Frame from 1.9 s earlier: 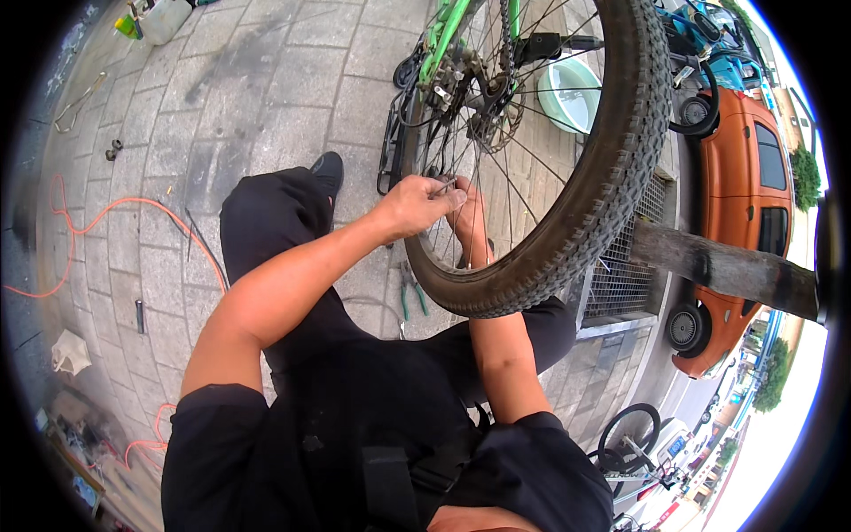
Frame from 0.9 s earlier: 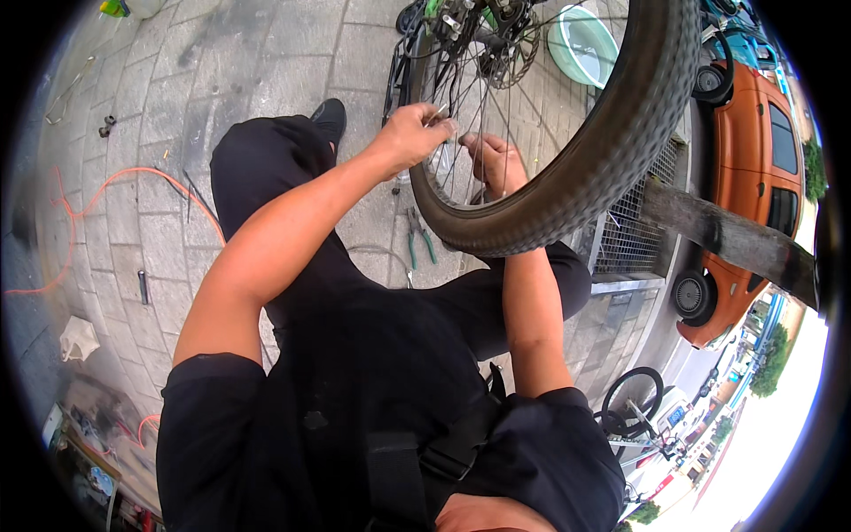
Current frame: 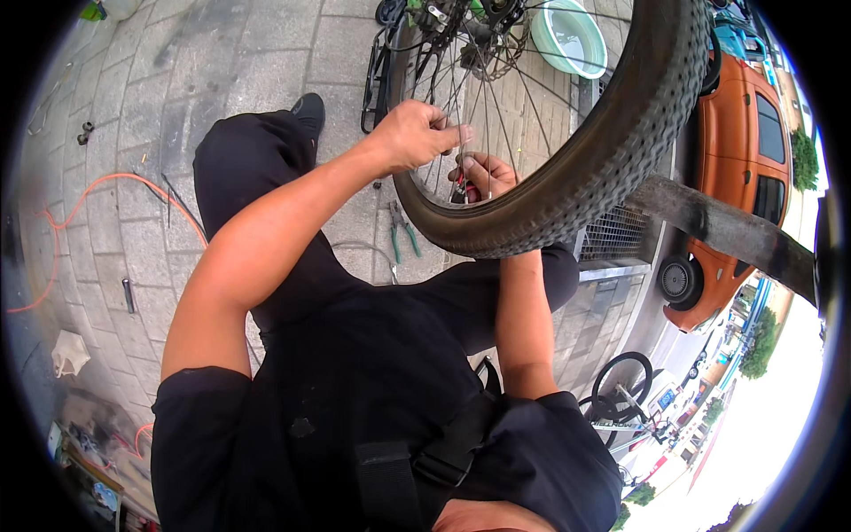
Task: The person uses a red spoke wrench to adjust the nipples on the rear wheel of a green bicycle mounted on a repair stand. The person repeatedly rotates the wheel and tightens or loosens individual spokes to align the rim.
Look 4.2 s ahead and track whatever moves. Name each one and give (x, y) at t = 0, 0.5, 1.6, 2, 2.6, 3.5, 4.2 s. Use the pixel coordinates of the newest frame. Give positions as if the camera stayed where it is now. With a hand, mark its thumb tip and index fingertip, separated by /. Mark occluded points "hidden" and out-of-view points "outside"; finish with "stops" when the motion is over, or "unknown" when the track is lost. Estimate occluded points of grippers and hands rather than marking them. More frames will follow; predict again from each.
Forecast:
red spoke wrench: (463, 184) (451, 179) (432, 168) (423, 163) hidden hidden hidden
bicycle rear wheel with knobby tire: (543, 93) (541, 94) (490, 40) (479, 35) (473, 31) (458, 27) (456, 26)
thin metal tool: (437, 125) (432, 127) (418, 125) (413, 121) hidden hidden hidden
left hand: (471, 135)/(440, 147) (462, 135)/(430, 147) (442, 132)/(420, 139) (440, 129)/(418, 139) (429, 160)/(419, 171) (414, 156)/(403, 145) (413, 153)/(413, 156)
right hand: (466, 162)/(456, 162) (455, 166)/(443, 164) (422, 176)/(421, 163) (433, 171)/(428, 164) (428, 167)/(420, 154) (425, 164)/(420, 147) (413, 159)/(408, 154)

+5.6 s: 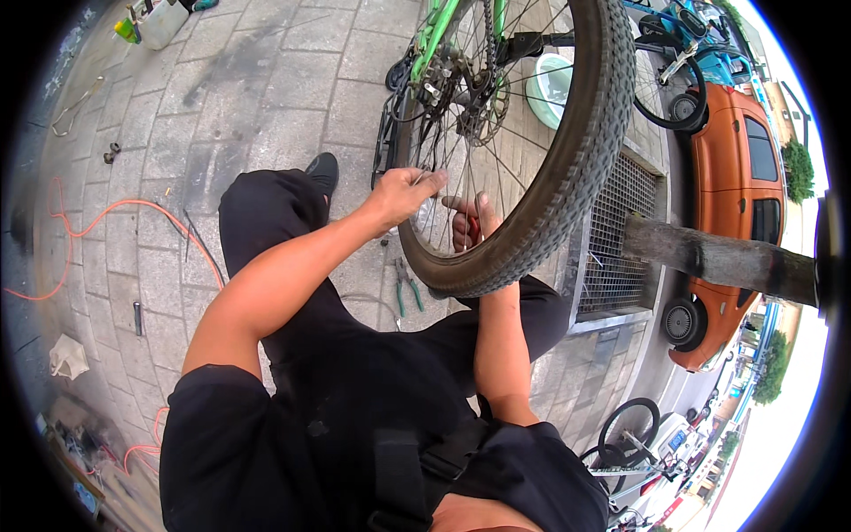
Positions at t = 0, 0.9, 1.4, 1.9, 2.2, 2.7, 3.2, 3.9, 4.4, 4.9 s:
red spoke wrench: (473, 229) hidden hidden hidden hidden hidden hidden (451, 234) (438, 224) (431, 224)
bicycle rear wheel with knobby tire: (513, 126) (510, 126) (511, 123) (509, 119) (509, 112) (511, 117) (520, 137) (524, 154) stops
thin metal tool: (422, 177) (422, 183) (420, 181) (410, 164) (429, 180) (413, 162) (430, 175) (427, 179) (427, 185) hidden
left hand: (446, 179)/(436, 191) (444, 186)/(435, 195) (435, 188)/(427, 183) (435, 165)/(429, 176) (455, 189)/(446, 195) (431, 164)/(424, 163) (452, 177)/(440, 178) (453, 184)/(440, 197) (449, 197)/(434, 202) (436, 189)/(434, 196)
right hand: (480, 194)/(449, 205) (460, 199)/(441, 209) (447, 199)/(444, 212) (482, 188)/(454, 194) (468, 196)/(451, 203) (465, 201)/(450, 207) (476, 207)/(460, 208) (460, 225)/(454, 227) (450, 214)/(446, 223) (442, 211)/(439, 222)

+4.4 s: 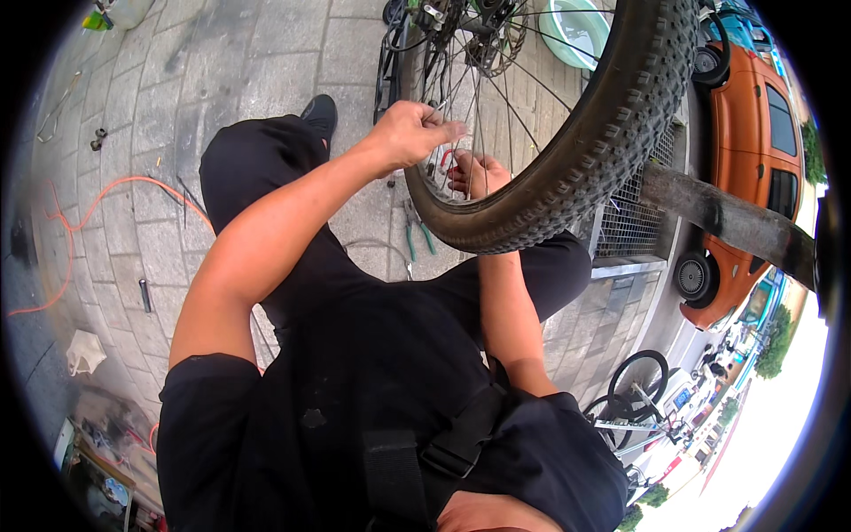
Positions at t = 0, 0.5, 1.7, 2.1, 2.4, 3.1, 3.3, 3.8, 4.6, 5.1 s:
red spoke wrench: (448, 162) (441, 162) hidden hidden hidden (436, 158) (457, 142) (445, 165) hidden hidden
bicycle rear wheel with knobby tire: (545, 86) (543, 89) (480, 30) (460, 25) (458, 23) (530, 73) (536, 74) (534, 81) (489, 44) (458, 22)
left hand: (461, 132)/(443, 138) (445, 123)/(443, 132) (434, 155)/(426, 152) (427, 155)/(419, 146) (437, 159)/(421, 141) (441, 136)/(436, 133) (439, 133)/(433, 127) (443, 147)/(440, 145) (436, 156)/(436, 152) (426, 158)/(421, 145)
right hand: (462, 151)/(457, 161) (452, 148)/(450, 160) (445, 177)/(445, 165) (433, 171)/(428, 161) (429, 162)/(424, 153) (447, 144)/(438, 148) (461, 141)/(453, 146) (448, 165)/(442, 174) (437, 178)/(438, 168) (425, 157)/(422, 149)

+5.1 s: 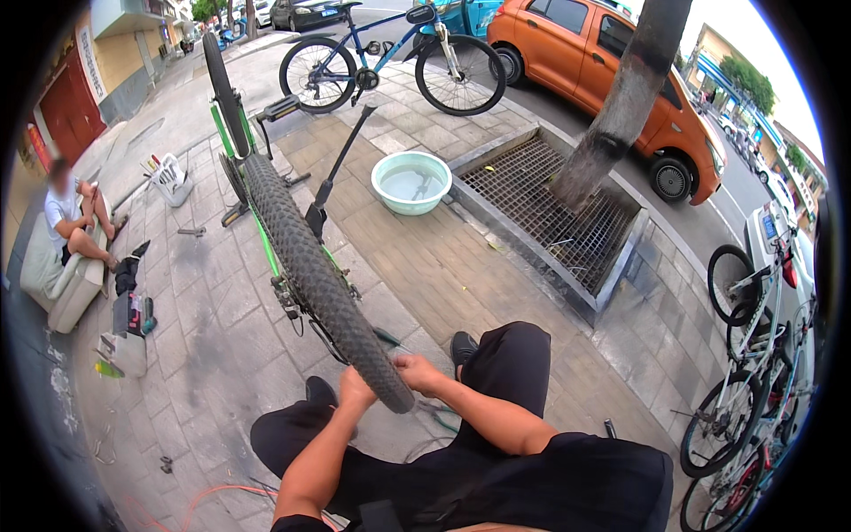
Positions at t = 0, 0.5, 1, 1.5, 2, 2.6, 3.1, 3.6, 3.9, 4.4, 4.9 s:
red spoke wrench: hidden hidden hidden hidden (384, 346) (399, 350) (394, 366) (387, 374) hidden hidden hidden
bicycle rear wheel with knobby tire: (326, 282) (321, 282) (330, 277) (358, 280) (372, 274) (379, 272) (377, 273) (339, 274) (326, 283) stops
left hand: (385, 373)/(378, 368) (382, 376)/(379, 374) (381, 367)/(383, 366) (387, 360)/(383, 364) (367, 346)/(377, 350) (375, 348)/(386, 353) (380, 355)/(379, 368) (383, 369)/(384, 378) (378, 370)/(376, 381) (377, 369)/(375, 379) (381, 374)/(372, 373)
right hand: (384, 373)/(381, 369) (385, 375)/(379, 374) (387, 371)/(380, 371) (402, 369)/(394, 363) (388, 347)/(389, 353) (401, 351)/(402, 355) (400, 369)/(402, 370) (389, 372)/(389, 372) (391, 372)/(386, 372) (386, 372)/(384, 375) (387, 374)/(397, 377)

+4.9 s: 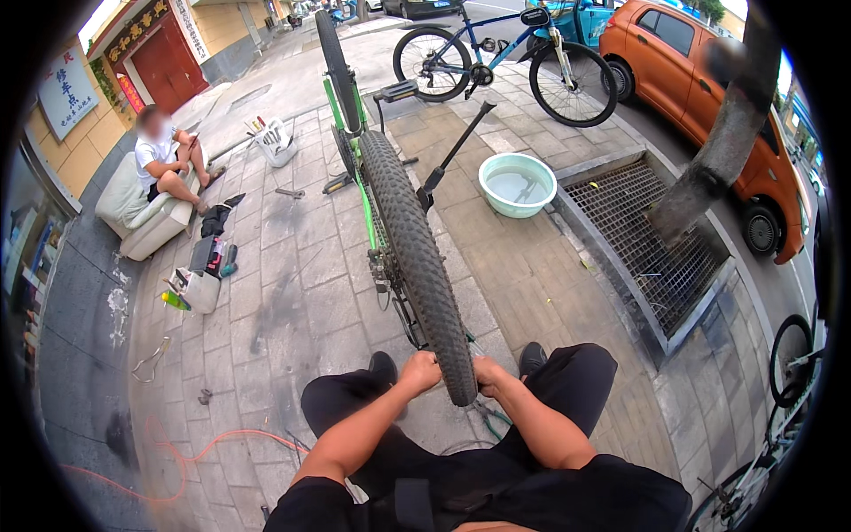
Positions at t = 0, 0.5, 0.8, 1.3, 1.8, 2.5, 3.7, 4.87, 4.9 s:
red spoke wrench: hidden hidden (457, 361) (465, 342) (461, 352) (467, 364) (466, 362) (457, 364) (457, 363)
bicycle rear wheel with knobby tire: (415, 266) (413, 267) (443, 271) (475, 263) (472, 267) stops
left hand: (448, 366)/(439, 363) (447, 364)/(440, 361) (444, 347)/(441, 352) (448, 345)/(446, 353) (447, 337)/(451, 341) (461, 354)/(453, 362) (457, 357)/(461, 354) (450, 341)/(450, 348) (452, 343)/(451, 352)
right hand: (454, 367)/(462, 372) (449, 365)/(454, 371) (461, 366)/(456, 361) (469, 340)/(466, 341) (463, 352)/(459, 353) (464, 362)/(463, 358) (469, 359)/(469, 360) (458, 358)/(465, 361) (458, 359)/(464, 361)

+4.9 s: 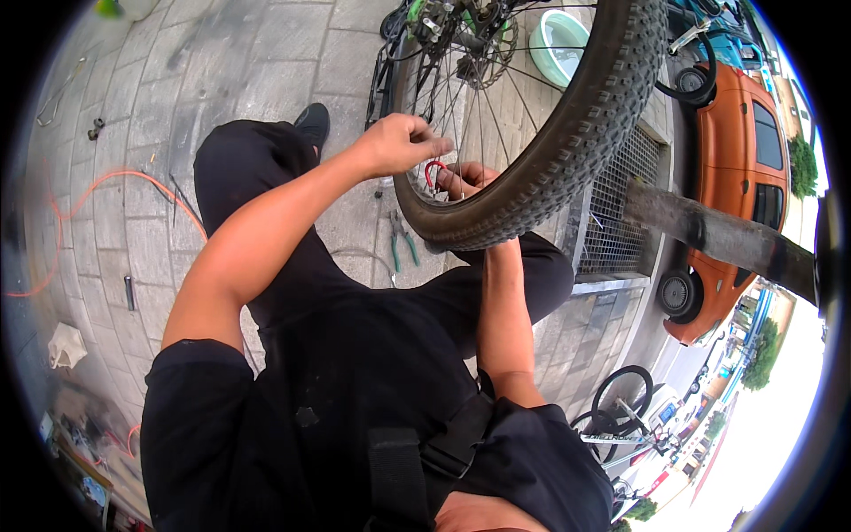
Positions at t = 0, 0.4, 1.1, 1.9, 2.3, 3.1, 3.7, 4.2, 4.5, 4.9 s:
bicycle rear wheel with knobby tire: (525, 90) (512, 79) (478, 45) (479, 50) (515, 84) (521, 89) (522, 86) (523, 87) (524, 91) (518, 94)
left hand: (445, 148)/(432, 155) (442, 172)/(426, 178) (425, 167)/(439, 168) (420, 165)/(414, 161) (431, 148)/(420, 158) (448, 152)/(422, 155) (451, 155)/(424, 156) (448, 154)/(421, 156) (443, 162)/(416, 163) (436, 167)/(417, 174)
right hand: (443, 171)/(442, 176) (441, 188)/(439, 184) (434, 175)/(424, 169) (429, 184)/(427, 173) (432, 164)/(426, 170) (442, 172)/(433, 176) (444, 174)/(436, 178) (443, 174)/(439, 182) (443, 181)/(439, 180) (435, 178)/(430, 172)

